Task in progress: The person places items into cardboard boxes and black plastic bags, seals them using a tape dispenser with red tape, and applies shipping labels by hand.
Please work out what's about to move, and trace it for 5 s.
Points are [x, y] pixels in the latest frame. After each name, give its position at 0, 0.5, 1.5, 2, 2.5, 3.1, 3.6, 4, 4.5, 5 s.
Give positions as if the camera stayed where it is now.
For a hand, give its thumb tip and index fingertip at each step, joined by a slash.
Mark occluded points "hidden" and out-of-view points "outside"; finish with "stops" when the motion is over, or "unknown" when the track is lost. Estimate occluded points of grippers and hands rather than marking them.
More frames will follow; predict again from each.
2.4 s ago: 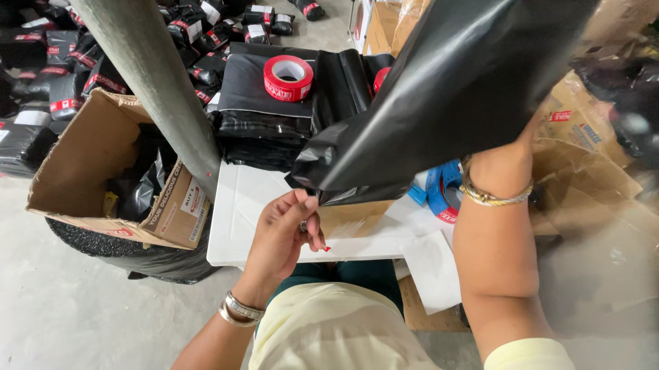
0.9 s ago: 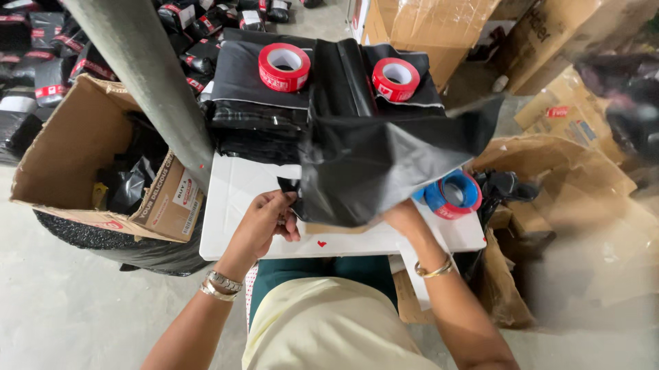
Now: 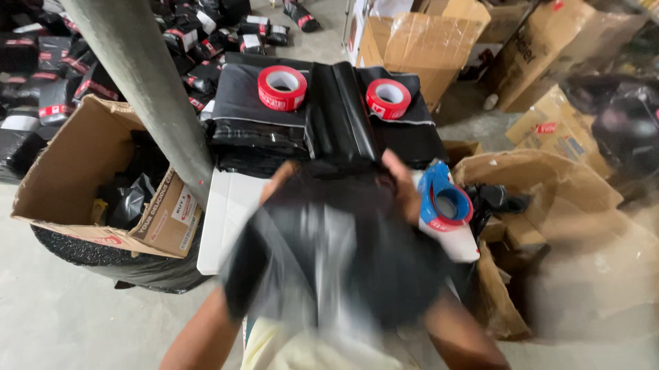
black plastic mailer bag: [335, 242] [365, 193] [342, 200] [341, 207] [341, 207] [342, 209] [340, 209] [339, 212] [337, 219] [339, 207]
brown cardboard product box: [341, 225] [360, 169] hidden hidden hidden hidden hidden hidden hidden hidden
left hand: [296, 176]/[299, 177] [252, 148]/[263, 148] [307, 264]/[306, 260] [307, 273]/[296, 239] [295, 280]/[290, 250] [285, 282]/[287, 260] [285, 283]/[286, 279] [284, 291]/[291, 279] [288, 287]/[325, 273] [283, 281]/[304, 261]
right hand: [373, 190]/[384, 162] [493, 212]/[499, 181] [389, 258]/[384, 251] [376, 267]/[391, 226] [409, 274]/[404, 256] [296, 293]/[302, 284] [443, 292]/[441, 295] [568, 287]/[579, 270] [402, 284]/[368, 270] [404, 276]/[383, 261]

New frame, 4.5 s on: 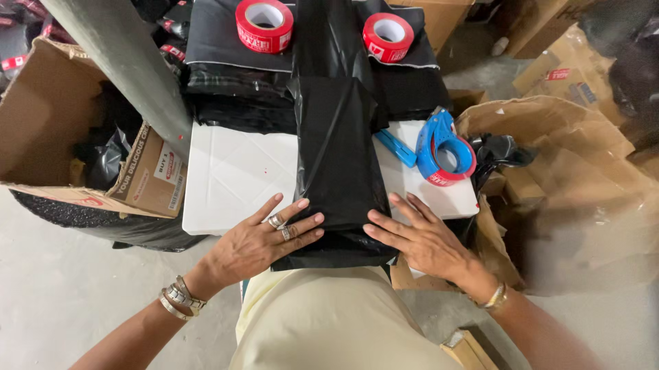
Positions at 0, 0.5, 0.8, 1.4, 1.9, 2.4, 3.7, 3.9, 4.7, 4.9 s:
black plastic mailer bag: [336, 170] [338, 156] [341, 146] [339, 145] [337, 144] [318, 128] [313, 141] [302, 171] [307, 124] [314, 131]
blue tape dispenser with red tape: [444, 150] [444, 150] [444, 150] [444, 150] [444, 150] [444, 150] [398, 131] [314, 157] [284, 174] [314, 189]
left hand: [283, 241]/[322, 227] [278, 235]/[300, 215] [290, 217]/[289, 206] [298, 191]/[290, 184] [291, 201]/[294, 195] [302, 180]/[275, 161] [321, 216]/[301, 186] [322, 219]/[304, 189] [321, 216]/[300, 186] [314, 211]/[293, 186]
right hand: [403, 237]/[369, 223] [407, 229]/[385, 214] [392, 213]/[392, 209] [387, 193]/[393, 188] [385, 197]/[385, 190] [352, 203]/[356, 205] [469, 106]/[449, 80] [378, 109]/[355, 95] [334, 132]/[318, 122] [378, 166]/[359, 147]

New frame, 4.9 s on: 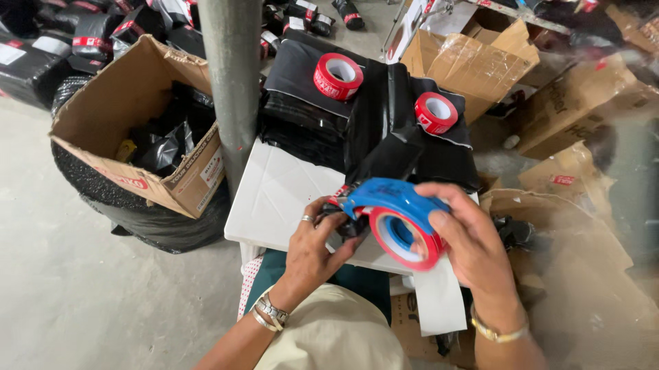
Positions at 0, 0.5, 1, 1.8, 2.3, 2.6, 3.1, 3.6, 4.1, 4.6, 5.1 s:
black plastic mailer bag: [379, 173] [364, 175] [370, 184] [419, 180] [425, 172] [380, 167] [387, 198] [395, 193] stops
blue tape dispenser with red tape: [396, 220] [434, 304] [433, 257] [513, 265] [524, 207] [512, 205] [518, 212] stops
white shipping label: [441, 298] [441, 298] [441, 298] [441, 298] [441, 298] [441, 298] [438, 295] [481, 250] [412, 197] [419, 194] [421, 194]
left hand: [356, 242]/[346, 215] [302, 189]/[299, 174] [299, 218]/[335, 231] [355, 249]/[386, 223] [364, 256]/[373, 215] [314, 194]/[287, 139] [326, 173]/[309, 136] [387, 238]/[385, 211] [377, 214]/[367, 224] [389, 231]/[391, 222] [386, 229]/[388, 226]
right hand: [435, 216]/[418, 196] [458, 329]/[455, 303] [443, 266]/[435, 248] [466, 294]/[462, 271] [456, 223]/[474, 195] [451, 232]/[473, 205] [451, 295]/[450, 298] [485, 266]/[480, 265] [426, 239]/[442, 225] [401, 237]/[406, 234] [401, 237]/[403, 237]

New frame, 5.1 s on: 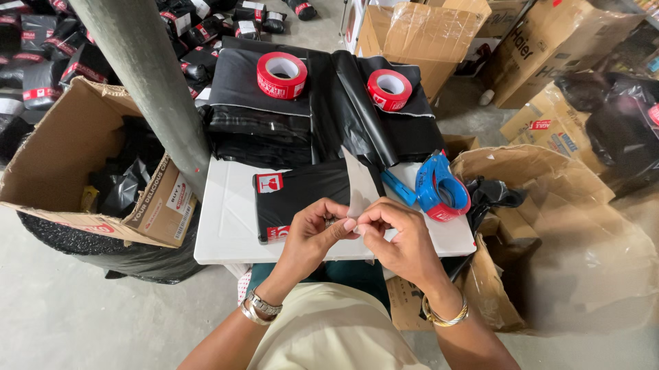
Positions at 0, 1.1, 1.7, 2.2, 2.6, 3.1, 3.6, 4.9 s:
white shipping label: [360, 185] [386, 194] [400, 209] [400, 206] [387, 222] [352, 212] [339, 181] [348, 204]
left hand: [349, 222]/[351, 219] [352, 236]/[361, 210] [357, 246]/[365, 204] [357, 245]/[364, 205] [353, 231]/[359, 224] [318, 209]/[328, 212] [290, 211]/[299, 207] [343, 205]/[335, 171]
right hand: [362, 228]/[364, 227] [361, 222]/[365, 223] [368, 222]/[370, 221] [367, 221]/[369, 220] [362, 227]/[364, 223] [393, 219]/[391, 222] [379, 177]/[376, 169] [339, 180]/[341, 153]

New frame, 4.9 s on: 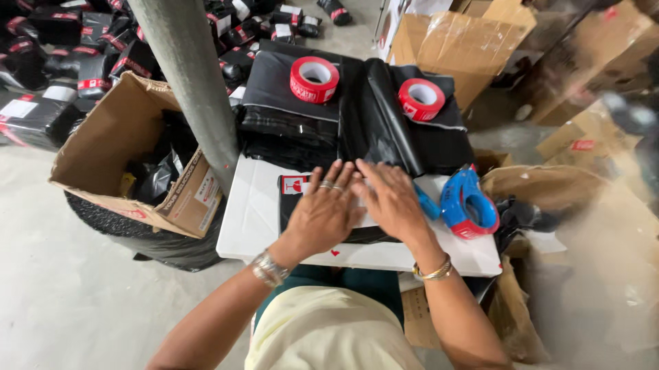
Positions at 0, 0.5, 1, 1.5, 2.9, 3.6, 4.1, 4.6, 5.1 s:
white shipping label: [360, 211] [343, 245] hidden hidden hidden hidden hidden hidden hidden
small cardboard box with white label: hidden hidden hidden hidden [539, 250] [528, 152] [372, 176] [366, 193] [373, 185]
blank white sticker sheet: hidden hidden hidden hidden hidden outside [489, 168] [567, 166] [530, 168]
loosely rolled black plastic sheet: [379, 115] [379, 115] [379, 115] [379, 115] [379, 115] [379, 115] [379, 115] [457, 116] [424, 122]
left hand: [360, 211]/[353, 176] [306, 239]/[293, 175] outside [430, 122]/[432, 111] [532, 225]/[547, 223] [492, 181]/[486, 159] [357, 203]/[344, 171] [353, 230]/[338, 189] [396, 145]/[408, 113]
right hand: [357, 185]/[360, 159] [397, 222]/[393, 211] [539, 215]/[518, 214] [551, 189]/[548, 189] [503, 249]/[515, 247] [486, 219]/[572, 176] [538, 179]/[539, 155] [627, 185]/[628, 179] [591, 163]/[603, 149]

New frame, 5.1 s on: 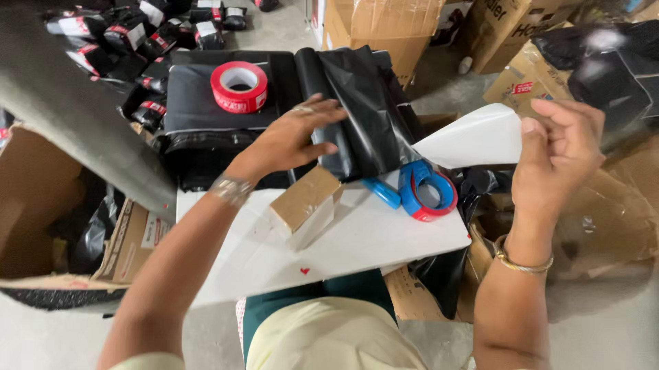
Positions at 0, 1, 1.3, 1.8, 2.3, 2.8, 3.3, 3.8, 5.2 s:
blank white sticker sheet: [474, 139] [426, 119] [381, 154] [366, 146] [352, 139] hidden hidden hidden hidden
loosely rolled black plastic sheet: [355, 111] [324, 97] stops
left hand: [334, 141]/[340, 103] [406, 119]/[411, 80] [395, 174]/[403, 138] [408, 207]/[429, 139] [322, 150]/[346, 105] [439, 288]/[448, 224] [387, 230]/[399, 159] [413, 232]/[405, 176] [300, 203]/[289, 174]
right hand: [531, 122]/[540, 106] [479, 112]/[487, 101] [389, 144]/[371, 96] [394, 164]/[406, 89] [358, 223]/[352, 160] [493, 125]/[480, 119] [389, 208]/[402, 139] [456, 186]/[422, 118] [487, 69]/[489, 56]

